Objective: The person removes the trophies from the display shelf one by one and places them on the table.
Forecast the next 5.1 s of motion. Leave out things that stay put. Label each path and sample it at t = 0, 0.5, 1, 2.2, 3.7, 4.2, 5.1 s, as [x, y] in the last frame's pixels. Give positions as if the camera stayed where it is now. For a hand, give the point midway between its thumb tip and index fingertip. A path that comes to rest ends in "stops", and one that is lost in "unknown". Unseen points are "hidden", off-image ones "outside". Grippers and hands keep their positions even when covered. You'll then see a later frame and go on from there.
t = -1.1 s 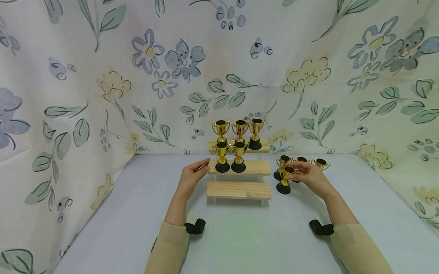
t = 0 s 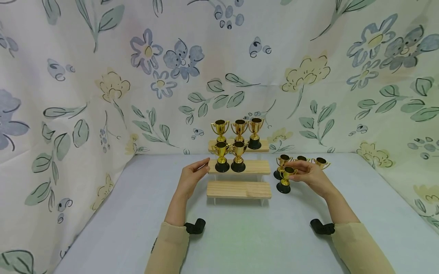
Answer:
small gold trophy with black base: [238, 157] [238, 157] [238, 157] [238, 157] [238, 156] [239, 157] [258, 157]
right hand: [288, 172] [288, 169] [290, 163] [264, 148] [238, 146] [238, 147] [260, 147]

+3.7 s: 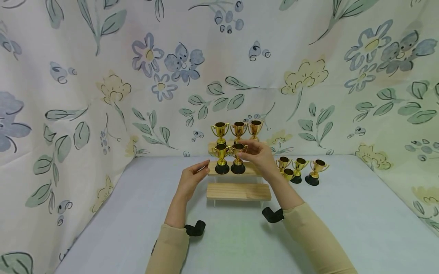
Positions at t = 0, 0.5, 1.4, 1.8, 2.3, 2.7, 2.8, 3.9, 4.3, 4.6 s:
small gold trophy with black base: [238, 158] [239, 159] [258, 159] [270, 157] [295, 157] [309, 158] [313, 160] [303, 181] stops
right hand: [238, 148] [238, 148] [259, 149] [273, 147] [300, 146] [314, 148] [319, 149] [306, 172] stops

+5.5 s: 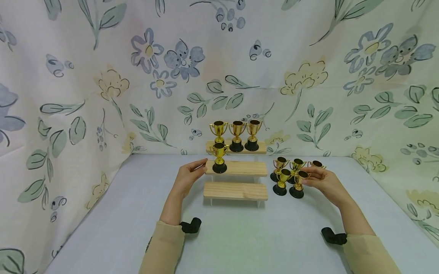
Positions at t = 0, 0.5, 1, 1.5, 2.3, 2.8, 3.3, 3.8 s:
right hand: [302, 177] [302, 175] [308, 165] [306, 150] [242, 150] [222, 149] stops

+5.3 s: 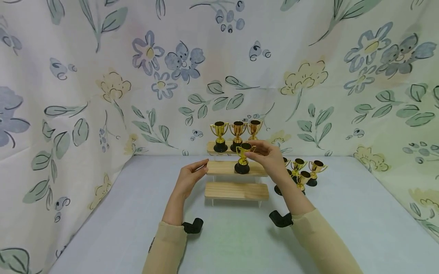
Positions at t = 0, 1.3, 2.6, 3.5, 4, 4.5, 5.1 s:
small gold trophy with black base: [244, 158] [290, 155] [323, 157] [329, 168] [324, 177] [319, 184] [317, 185]
right hand: [246, 148] [295, 145] [330, 149] [337, 160] [330, 169] [325, 176] [323, 178]

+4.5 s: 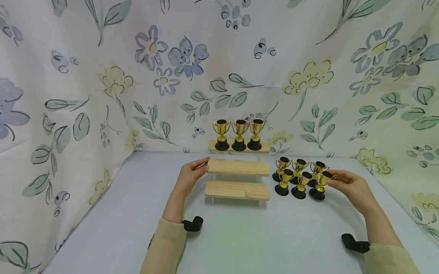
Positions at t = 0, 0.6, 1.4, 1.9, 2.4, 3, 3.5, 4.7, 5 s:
right hand: [328, 177] [325, 180] [325, 181] [330, 175] [334, 163] [316, 145] [286, 125] [256, 124] [257, 125]

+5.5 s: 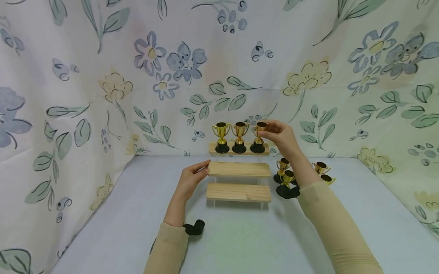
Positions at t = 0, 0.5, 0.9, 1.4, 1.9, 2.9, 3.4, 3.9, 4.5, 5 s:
small gold trophy with black base: [259, 137] [270, 138] [278, 145] [286, 155] [292, 169] [290, 187] [288, 193] [290, 195] stops
right hand: [261, 128] [273, 129] [282, 137] [291, 148] [297, 162] [294, 182] [293, 186] [293, 189] stops

